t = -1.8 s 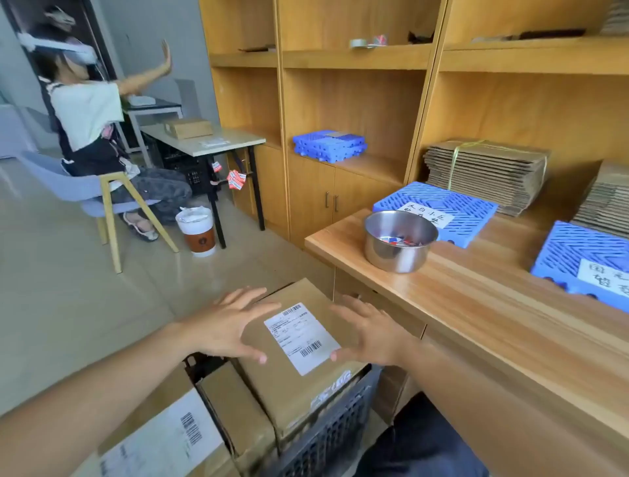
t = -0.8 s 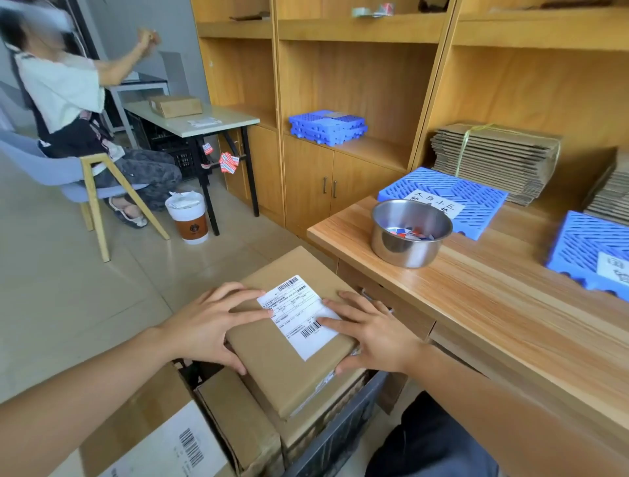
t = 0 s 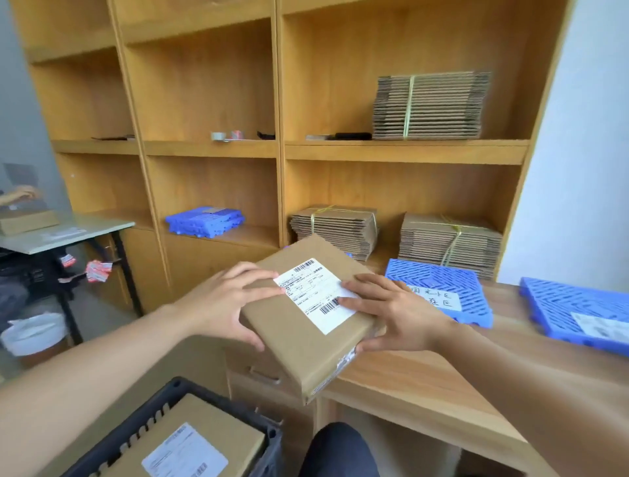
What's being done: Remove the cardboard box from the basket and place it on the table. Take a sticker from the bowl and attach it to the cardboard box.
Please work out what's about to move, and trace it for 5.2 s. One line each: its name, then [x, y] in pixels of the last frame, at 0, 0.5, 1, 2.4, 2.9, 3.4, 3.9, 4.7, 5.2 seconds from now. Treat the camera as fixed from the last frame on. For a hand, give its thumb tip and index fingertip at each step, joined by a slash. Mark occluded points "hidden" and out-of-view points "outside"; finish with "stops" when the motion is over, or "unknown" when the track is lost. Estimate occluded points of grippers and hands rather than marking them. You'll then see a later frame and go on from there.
flat brown cardboard box with shipping label: [311, 310] [442, 364] [439, 357] [433, 361] stops
small red sticker: hidden hidden hidden hidden hidden hidden [312, 271] [432, 295] [422, 287]
left hand: [265, 349]/[285, 288] [398, 370]/[421, 329] [417, 401]/[440, 360] [263, 280]/[252, 287] [251, 287]/[248, 296] [255, 290]/[253, 296] [289, 282]/[287, 289] [400, 291]/[397, 301] [420, 287]/[420, 288]
right hand: [357, 348]/[339, 296] [488, 405]/[473, 350] [457, 407]/[466, 363] [296, 283]/[301, 288] [275, 314]/[275, 311] [277, 298]/[281, 302] [317, 270]/[316, 275] [431, 294]/[435, 301] [428, 286]/[426, 292]

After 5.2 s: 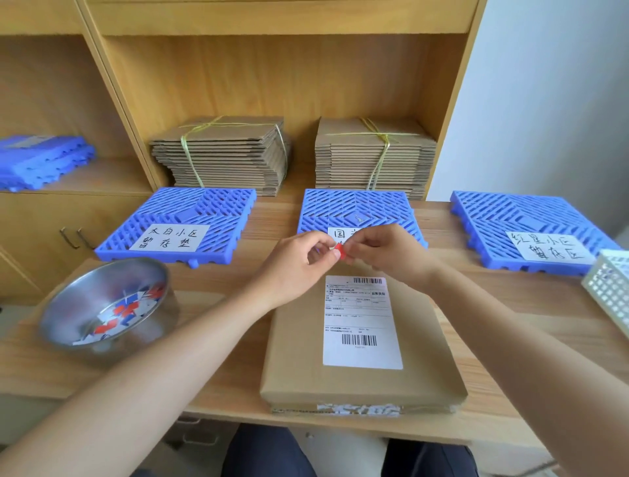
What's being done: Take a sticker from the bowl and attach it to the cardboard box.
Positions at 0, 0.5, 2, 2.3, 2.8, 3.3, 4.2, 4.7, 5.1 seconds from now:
small red sticker: [339, 251] [338, 271] [338, 284] stops
left hand: [336, 252]/[336, 251] [337, 272]/[339, 267] [329, 286]/[332, 277] [329, 288]/[338, 283] [329, 287]/[337, 283] [330, 288]/[336, 288] [332, 287]/[333, 285] [328, 286]/[332, 290] [330, 284]/[334, 290]
right hand: [347, 247]/[345, 257] [351, 271]/[348, 282] [336, 283]/[340, 290] [337, 286]/[337, 289] [335, 284]/[338, 288] [332, 283]/[341, 287] [341, 285]/[339, 291] stops

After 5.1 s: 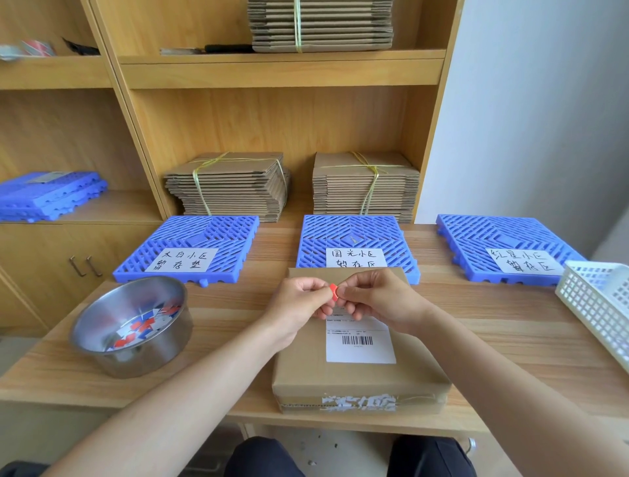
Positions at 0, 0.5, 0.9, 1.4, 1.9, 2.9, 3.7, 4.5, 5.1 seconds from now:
small red sticker: [334, 292] [336, 289] [339, 288] [336, 282] [339, 285] [422, 266] outside outside [425, 271]
white sticker backing paper: hidden hidden hidden hidden hidden [398, 270] outside hidden hidden
left hand: [330, 294]/[334, 299] [330, 289]/[338, 294] [332, 287]/[340, 293] [329, 282]/[335, 286] [335, 282]/[340, 285] [387, 268]/[392, 276] outside [616, 299]/[613, 304] [392, 266]/[391, 270]
right hand: [338, 293]/[337, 300] [342, 290]/[341, 295] [342, 289]/[340, 293] [339, 287]/[338, 286] [341, 283]/[340, 286] [430, 265]/[430, 275] outside outside [433, 271]/[431, 278]

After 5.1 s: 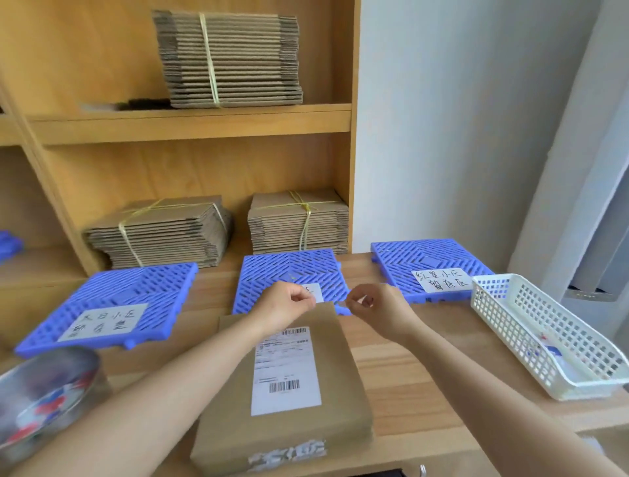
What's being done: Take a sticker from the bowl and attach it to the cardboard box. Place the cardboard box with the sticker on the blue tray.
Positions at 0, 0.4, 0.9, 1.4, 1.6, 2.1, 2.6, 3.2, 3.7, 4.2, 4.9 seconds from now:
small red sticker: [346, 303] [313, 311] [313, 315] [313, 315] [314, 315] [316, 316] hidden hidden [313, 317] stops
left hand: [315, 302]/[314, 307] [283, 309]/[285, 309] [295, 313]/[296, 315] [296, 314]/[299, 314] [301, 314]/[309, 309] [303, 317]/[315, 311] [285, 316]/[284, 298] [282, 315]/[281, 300] [278, 319]/[278, 300] [275, 326]/[277, 307] [273, 327]/[273, 308]
right hand: [351, 303]/[350, 310] [319, 310]/[319, 314] [318, 312]/[316, 314] [318, 313]/[313, 315] [318, 313]/[313, 315] [329, 312]/[326, 314] [309, 309]/[320, 299] [308, 308]/[320, 301] [314, 301]/[314, 301] [316, 312]/[312, 297] [332, 304]/[329, 300]

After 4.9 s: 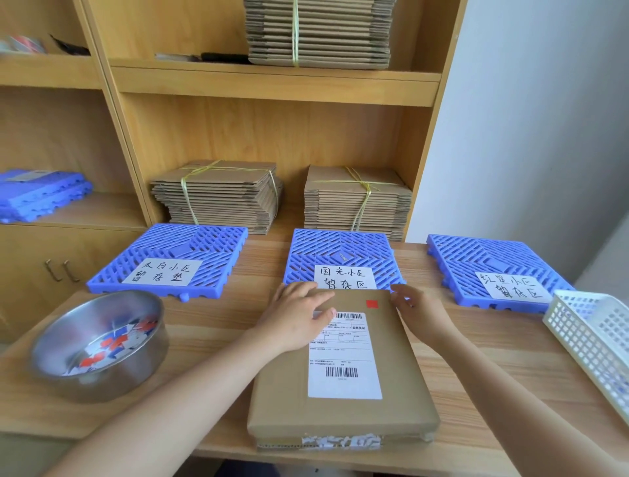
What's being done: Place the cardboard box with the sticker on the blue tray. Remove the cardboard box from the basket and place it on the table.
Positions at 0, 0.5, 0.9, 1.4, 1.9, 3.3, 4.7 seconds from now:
flat brown cardboard box with shipping label: [343, 367] [343, 367] [346, 364] [433, 267] [492, 227] [510, 242] hidden
small red sticker: [371, 304] [371, 304] [378, 303] [463, 220] [513, 195] [526, 216] hidden
left hand: [332, 308]/[332, 288] [327, 419]/[311, 350] [327, 460]/[316, 363] [423, 325]/[409, 257] [484, 259]/[471, 215] [489, 259]/[473, 236] outside
right hand: [395, 295]/[389, 289] [396, 419]/[389, 350] [402, 453]/[395, 367] [491, 327]/[488, 266] [536, 265]/[530, 225] [549, 264]/[543, 242] outside

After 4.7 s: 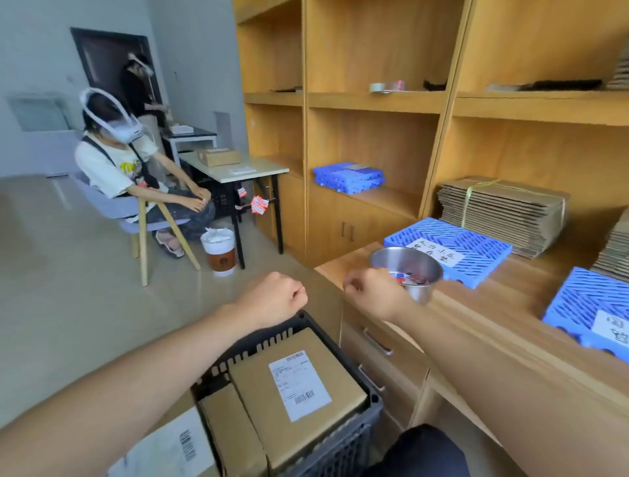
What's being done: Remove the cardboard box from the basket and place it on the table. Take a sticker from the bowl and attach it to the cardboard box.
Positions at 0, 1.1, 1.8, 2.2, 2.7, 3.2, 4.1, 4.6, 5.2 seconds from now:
taped cardboard box with red MAKEUP print: [169, 446] [151, 456] [179, 360] [320, 282] [574, 295] outside outside outside outside
left hand: [299, 291]/[285, 308] outside/[161, 428] [200, 420]/[199, 329] [334, 338]/[331, 257] [580, 349]/[590, 266] outside [585, 349]/[623, 327] [621, 360]/outside [587, 288]/[593, 287]
right hand: [350, 288]/[346, 293] outside/[166, 426] [209, 412]/[201, 330] [345, 336]/[343, 257] [592, 355]/outside outside outside outside outside

